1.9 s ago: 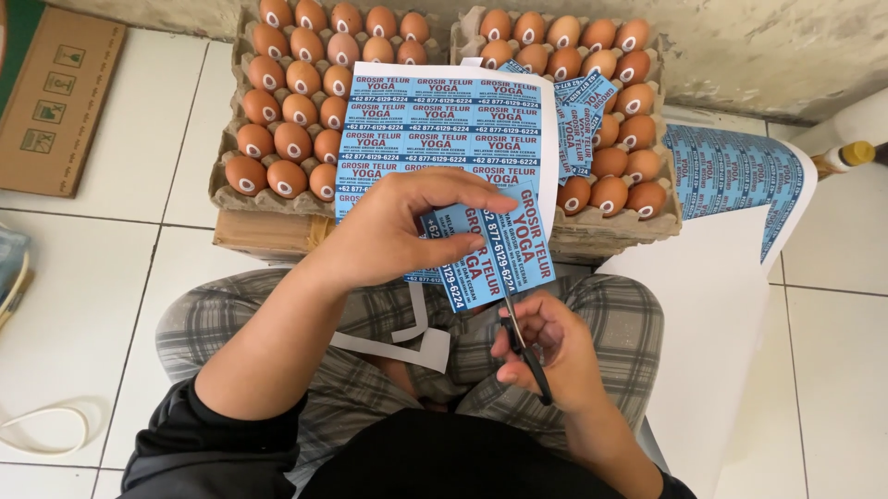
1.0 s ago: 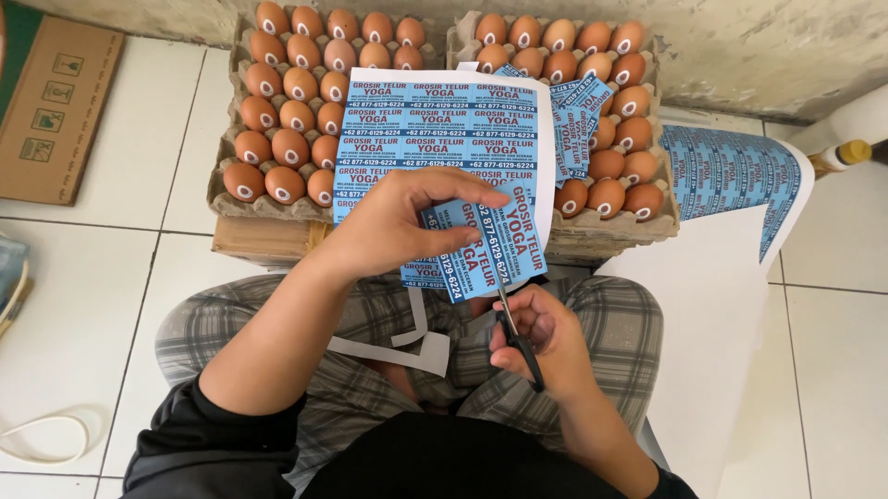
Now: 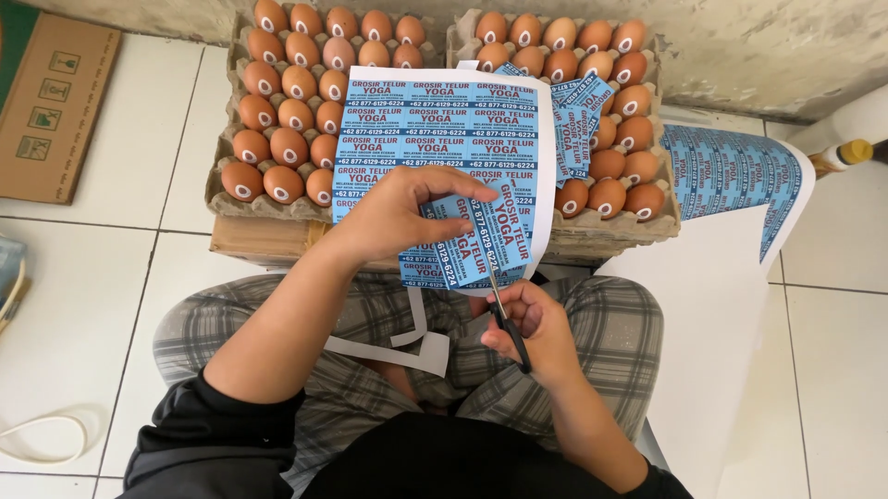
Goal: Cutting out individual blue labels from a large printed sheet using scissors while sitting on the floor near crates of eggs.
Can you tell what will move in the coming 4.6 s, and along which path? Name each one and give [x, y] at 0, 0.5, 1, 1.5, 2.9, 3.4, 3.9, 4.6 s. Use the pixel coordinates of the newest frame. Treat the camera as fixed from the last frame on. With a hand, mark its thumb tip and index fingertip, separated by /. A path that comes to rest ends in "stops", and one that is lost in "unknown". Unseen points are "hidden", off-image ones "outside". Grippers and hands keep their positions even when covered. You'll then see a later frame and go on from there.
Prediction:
small cut piece of blue labels: [477, 236] [477, 235] [479, 236] [482, 243] [489, 256] [488, 261] [489, 269] [492, 274]
left hand: [468, 230]/[491, 197] [469, 227]/[489, 195] [469, 231]/[491, 200] [471, 240]/[494, 209] [482, 257]/[505, 227] [483, 263]/[506, 233] [486, 270]/[509, 241] [489, 281]/[513, 247]
right hand: [479, 336]/[489, 300] [479, 333]/[491, 303] [476, 329]/[489, 301] [477, 327]/[490, 300] stops

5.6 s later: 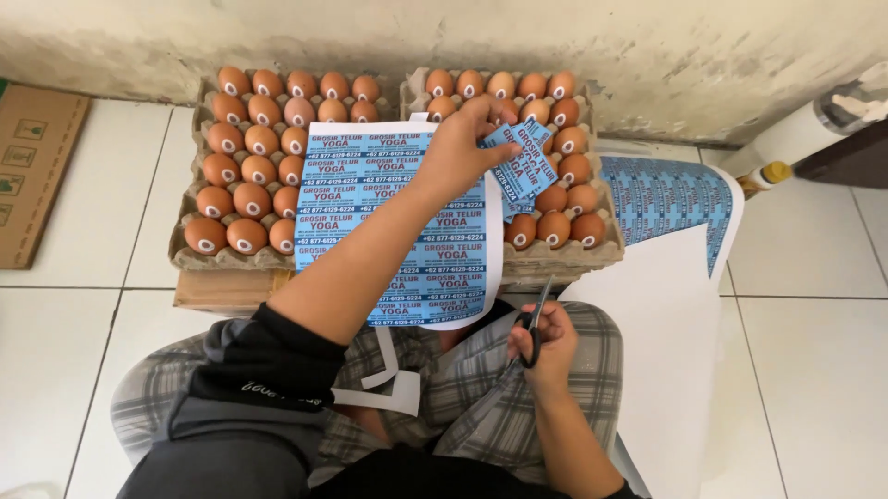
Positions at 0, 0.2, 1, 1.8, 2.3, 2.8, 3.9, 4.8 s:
black-handled scissors: [534, 322] [537, 313] [523, 304] [560, 294] [571, 288] [553, 299] [393, 320] [394, 318]
large sheet of blue labels: [395, 215] [395, 215] [395, 215] [412, 237] [409, 240] [399, 214] [411, 213] [415, 215]
left hand: [516, 155]/[510, 123] [533, 139]/[528, 123] [371, 331]/[341, 315] [313, 296]/[325, 289] [340, 286]/[324, 245] [337, 267]/[323, 224] [352, 273]/[329, 219] [358, 278]/[336, 223]
right hand: [509, 327]/[525, 311] [514, 314]/[529, 303] [492, 306]/[530, 282] [521, 303]/[536, 271] [531, 301]/[556, 272] [521, 313]/[558, 287] [378, 341]/[387, 323] [373, 331]/[388, 313]

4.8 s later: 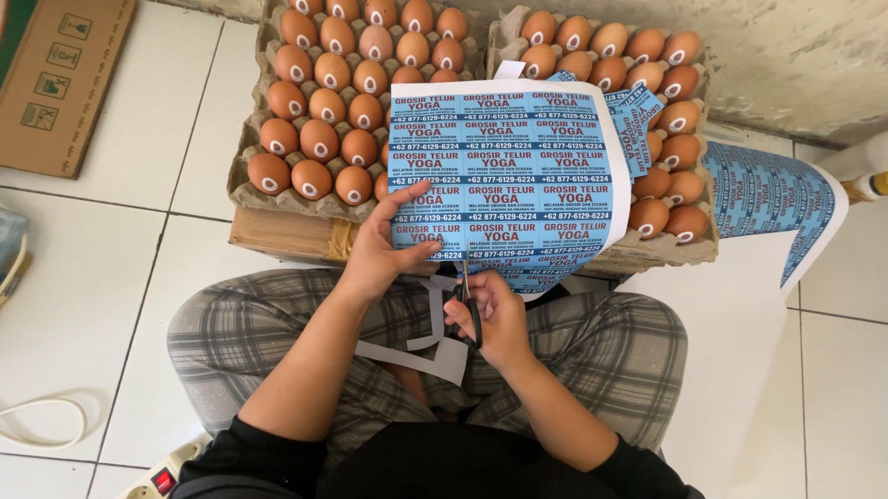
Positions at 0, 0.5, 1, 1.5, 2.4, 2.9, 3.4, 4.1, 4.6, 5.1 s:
left hand: [440, 247]/[423, 182] [443, 249]/[426, 184] [443, 249]/[426, 184] [443, 249]/[426, 184] [445, 249]/[428, 184] [446, 251]/[428, 186] [445, 255]/[428, 188] [450, 259]/[432, 192] [451, 257]/[433, 193] [451, 262]/[439, 196]

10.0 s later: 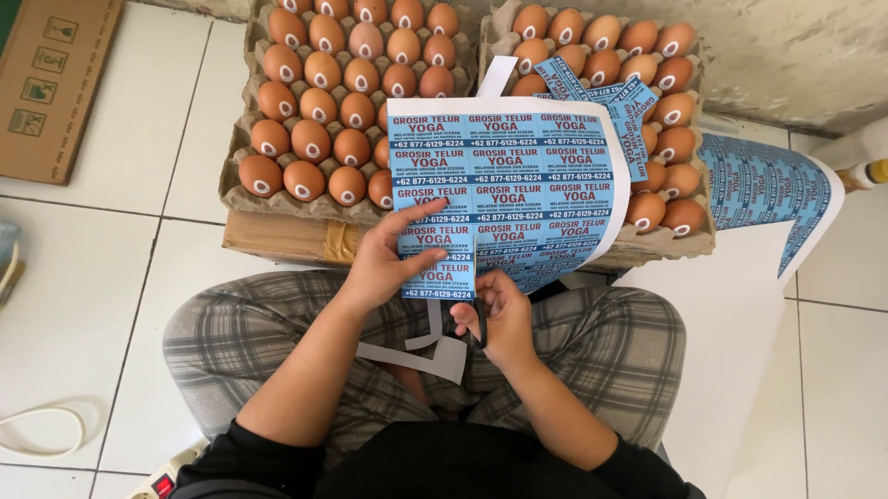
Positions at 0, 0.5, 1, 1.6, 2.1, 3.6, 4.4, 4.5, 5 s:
black-handled scissors: [477, 298] [477, 298] [478, 298] [478, 298] [478, 297] [478, 297] [611, 300] [597, 304] [554, 291]
large sheet of blue labels: [506, 207] [507, 207] [509, 209] [508, 209] [510, 210] [512, 212] [480, 199] [482, 192] [425, 188]
left hand: [447, 258]/[439, 204] [447, 256]/[438, 203] [447, 260]/[436, 206] [447, 261]/[437, 207] [446, 260]/[438, 205] [448, 261]/[440, 205] [433, 294]/[416, 215] [412, 292]/[392, 210] [315, 211]/[279, 165]
right hand: [448, 308]/[466, 291] [449, 304]/[467, 290] [448, 308]/[467, 289] [449, 303]/[467, 289] [449, 307]/[468, 289] [450, 306]/[468, 287] [583, 296]/[620, 271] [564, 296]/[609, 262] [514, 263]/[536, 249]

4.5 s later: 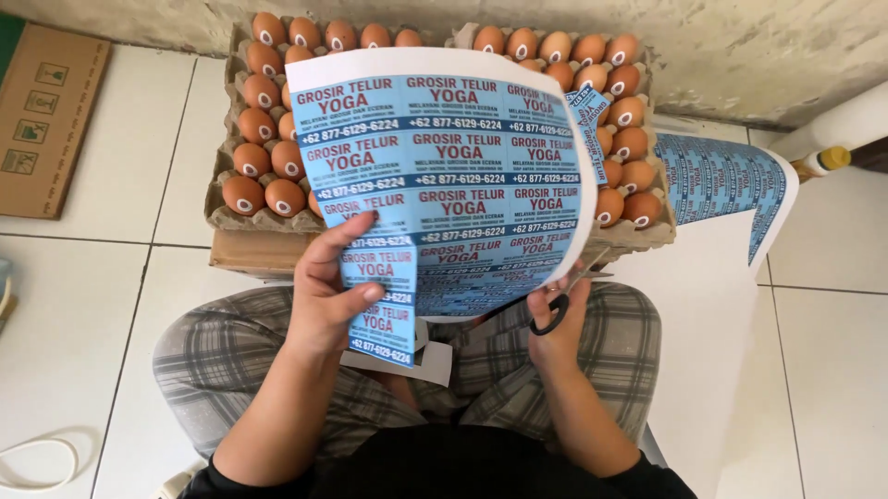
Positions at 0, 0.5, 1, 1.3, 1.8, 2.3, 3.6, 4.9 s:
black-handled scissors: [563, 294] [515, 279] [658, 125] [740, 85] [687, 45] [735, 75] [553, 242] [468, 282]
large sheet of blue labels: [444, 194] [389, 192] [458, 171] [522, 156] [498, 148] [444, 133] [441, 160] [441, 155]
left hand: [381, 287]/[359, 213] [288, 219]/[255, 180] [277, 237]/[228, 213] [247, 228]/[312, 199] [368, 242]/[373, 204] [364, 226]/[345, 193] [432, 260]/[431, 251] [442, 250]/[435, 239]
right hand: [531, 287]/[572, 254] [476, 256]/[497, 243] [595, 156]/[614, 103] [696, 132]/[655, 84] [645, 86]/[640, 41] [680, 67]/[735, 45] [517, 250]/[539, 232] [445, 292]/[460, 272]

